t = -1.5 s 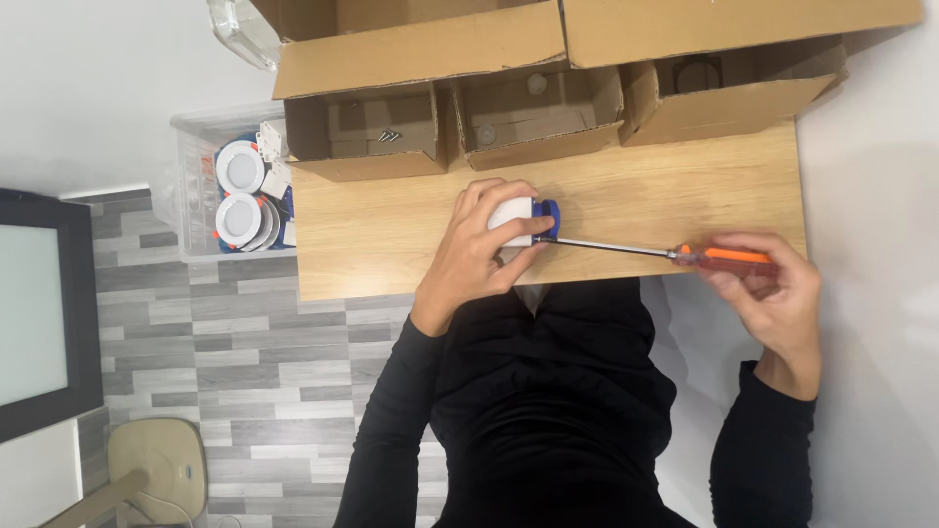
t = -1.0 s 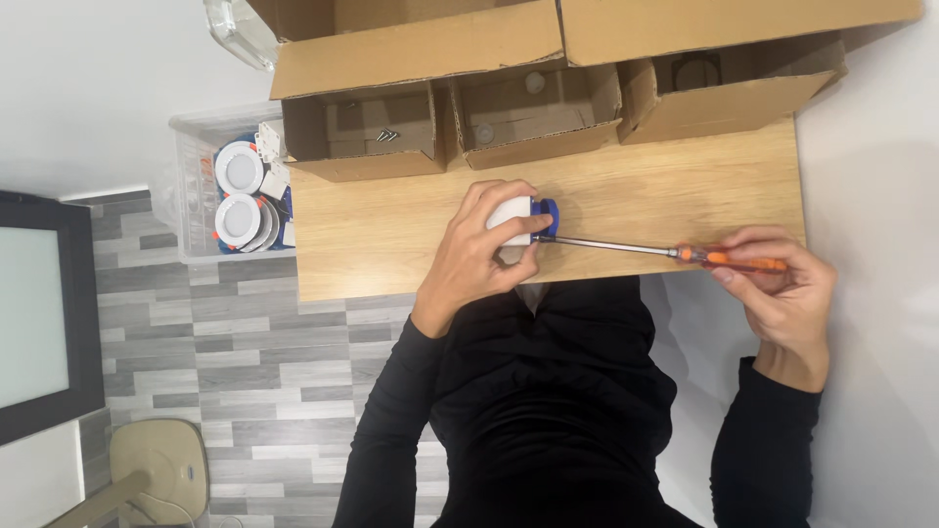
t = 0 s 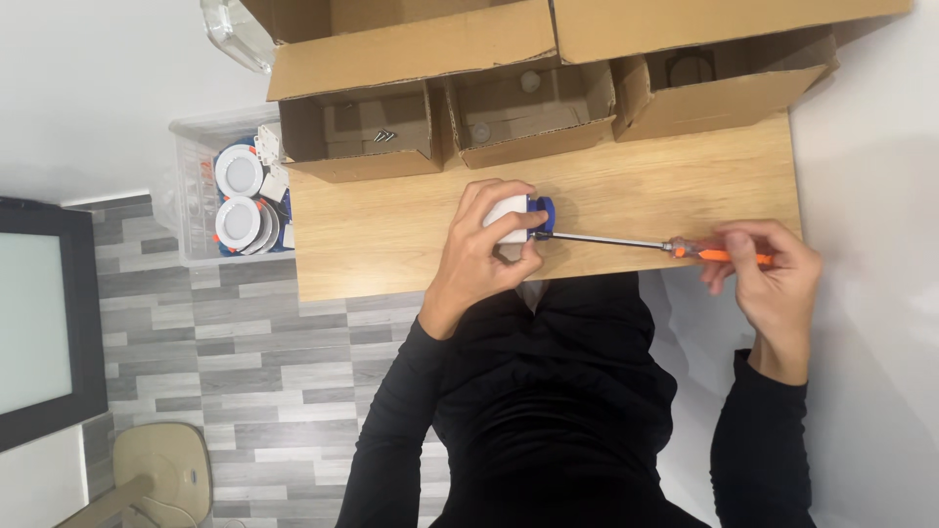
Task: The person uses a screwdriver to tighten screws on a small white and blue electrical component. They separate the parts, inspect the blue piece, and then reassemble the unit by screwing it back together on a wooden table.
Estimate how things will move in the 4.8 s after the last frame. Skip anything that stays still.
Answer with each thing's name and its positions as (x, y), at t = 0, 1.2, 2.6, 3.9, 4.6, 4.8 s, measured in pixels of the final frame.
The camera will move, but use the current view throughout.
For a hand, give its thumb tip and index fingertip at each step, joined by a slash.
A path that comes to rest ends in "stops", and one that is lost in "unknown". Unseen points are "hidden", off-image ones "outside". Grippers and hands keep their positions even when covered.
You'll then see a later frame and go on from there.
orange-handled screwdriver: (669, 246) (683, 218) (703, 236) (692, 235) (672, 241) (671, 238)
left hand: (529, 235)/(542, 221) (534, 238)/(545, 224) (421, 162)/(410, 165) (549, 242)/(523, 209) (541, 239)/(533, 217) (540, 238)/(534, 216)
right hand: (733, 228)/(722, 239) (734, 229)/(766, 198) (771, 254)/(783, 250) (785, 236)/(773, 235) (754, 240)/(747, 231) (753, 237)/(743, 232)

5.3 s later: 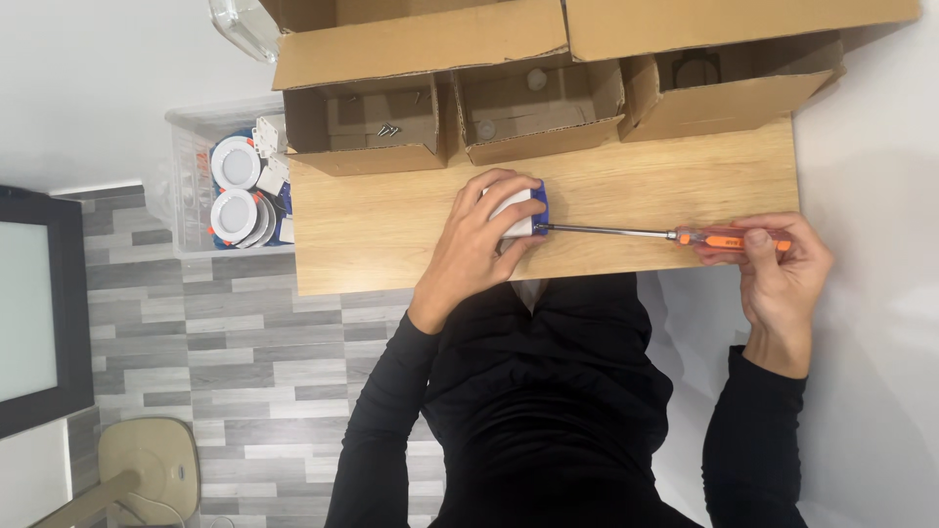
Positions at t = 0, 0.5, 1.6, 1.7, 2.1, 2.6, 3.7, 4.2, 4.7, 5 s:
right hand: (751, 229)/(740, 229) (752, 227)/(719, 243) (728, 249)/(731, 240) (729, 253)/(737, 245) (735, 221)/(716, 240) (727, 250)/(747, 235) (734, 224)/(707, 245) (717, 260)/(743, 235) (725, 249)/(729, 240) (716, 254)/(737, 232)

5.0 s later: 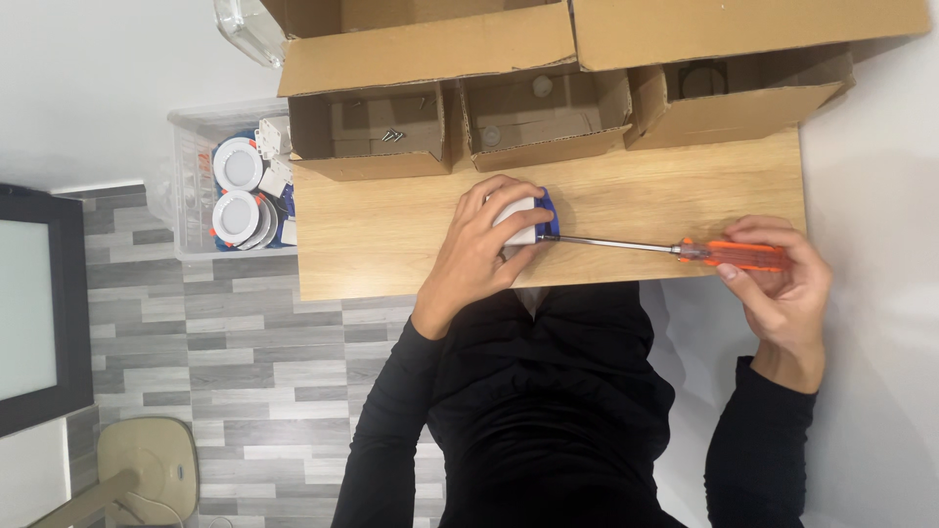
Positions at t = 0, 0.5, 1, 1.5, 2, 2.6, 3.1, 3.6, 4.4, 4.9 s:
orange-handled screwdriver: (675, 249) (676, 253) (676, 254) (678, 248) (684, 251) (695, 249) (703, 230) (680, 223) (693, 258) (693, 258)
blue socket with flip lid: (546, 214) (547, 215) (547, 214) (547, 215) (545, 216) (548, 218) (548, 218) (549, 228) (542, 237) (564, 279)
white square socket base: (516, 220) (516, 220) (516, 220) (516, 220) (519, 221) (517, 221) (517, 221) (529, 236) hidden hidden
left hand: (542, 240)/(548, 220) (540, 239)/(545, 223) (538, 241)/(543, 225) (536, 236)/(543, 224) (550, 235)/(544, 223) (478, 190)/(471, 186) (524, 227)/(500, 204) (569, 253)/(561, 195) (576, 267)/(557, 211) (597, 325)/(580, 254)
right hand: (721, 265)/(742, 243) (727, 266)/(740, 259) (732, 244)/(731, 245) (722, 267)/(739, 261) (732, 273)/(755, 286) (739, 269)/(767, 284) (740, 254)/(763, 267) (709, 238)/(724, 229) outside unknown

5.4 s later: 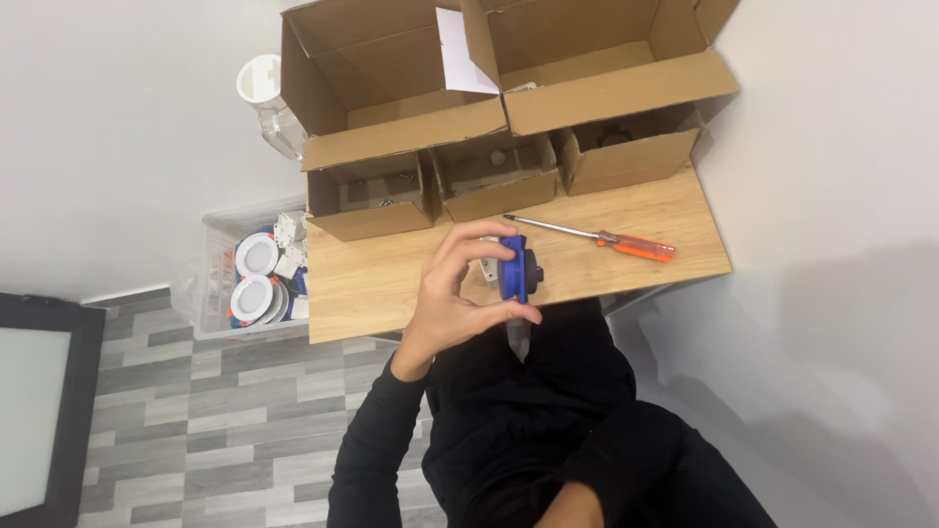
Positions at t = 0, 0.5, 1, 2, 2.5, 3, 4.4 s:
orange-handled screwdriver: (597, 236) (597, 236) (597, 236) (541, 211) (644, 175) hidden (548, 46)
blue socket with flip lid: (518, 270) (536, 274) (556, 256) outside outside outside (376, 20)
black rubber gasket: hidden hidden (593, 250) outside outside outside hidden
left hand: (544, 315)/(514, 253) (553, 331)/(533, 260) (577, 304)/(553, 240) (243, 1)/outside outside outside outside/(416, 8)

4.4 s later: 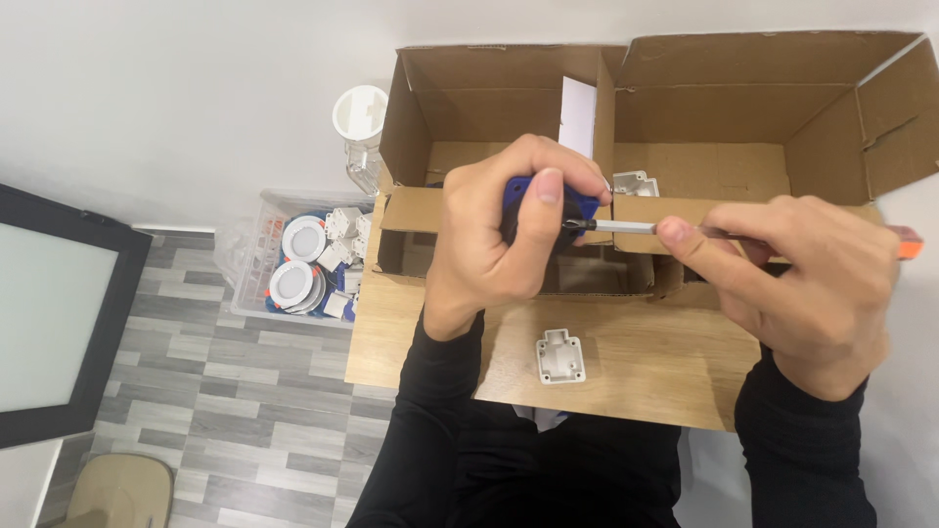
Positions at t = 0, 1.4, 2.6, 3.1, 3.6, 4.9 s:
orange-handled screwdriver: (719, 232) (729, 236) (696, 236) (682, 238) (693, 242) (810, 209)
blue socket with flip lid: (550, 208) (558, 202) (519, 196) (523, 195) (527, 196) (607, 212)
left hand: (555, 168)/(595, 193) (553, 158)/(601, 179) (498, 154)/(552, 165) (510, 154)/(563, 168) (513, 151)/(568, 170) (647, 286)/(574, 145)
right hand: (742, 196)/(666, 230) (727, 201)/(665, 232) (692, 207)/(632, 226) (688, 207)/(625, 229) (668, 214)/(616, 234) (788, 196)/(784, 166)

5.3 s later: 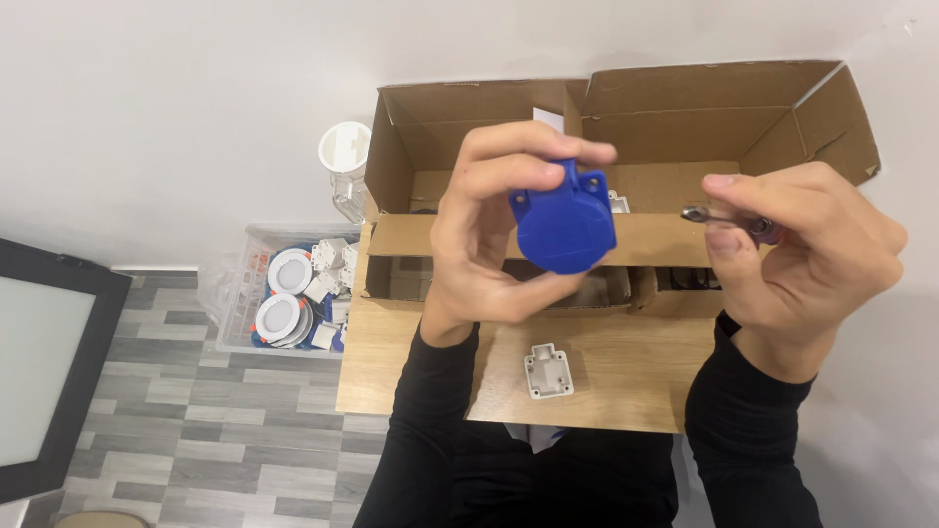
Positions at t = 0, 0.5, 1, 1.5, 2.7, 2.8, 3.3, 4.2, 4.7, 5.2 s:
orange-handled screwdriver: (741, 223) (719, 216) (686, 283) (676, 264) (720, 260) (701, 280) (662, 279) (708, 286) stops
blue socket with flip lid: (563, 221) (569, 230) (585, 210) (601, 203) (575, 209) (579, 210) (591, 217) (596, 213) (599, 198) (598, 187)
left hand: (597, 260)/(559, 180) (601, 261)/(593, 170) (592, 256)/(621, 135) (621, 238)/(626, 128) (554, 166)/(618, 156) (554, 167)/(619, 158) (570, 211)/(625, 151) (610, 236)/(614, 171) (603, 230)/(610, 162) (611, 233)/(594, 130)
right hand: (719, 210)/(722, 185) (705, 201)/(704, 182) (609, 270)/(657, 183) (607, 224)/(636, 176) (661, 253)/(625, 178) (621, 274)/(626, 191) (573, 245)/(618, 204) (648, 223)/(654, 163) (653, 215)/(651, 160) (631, 204)/(653, 161)

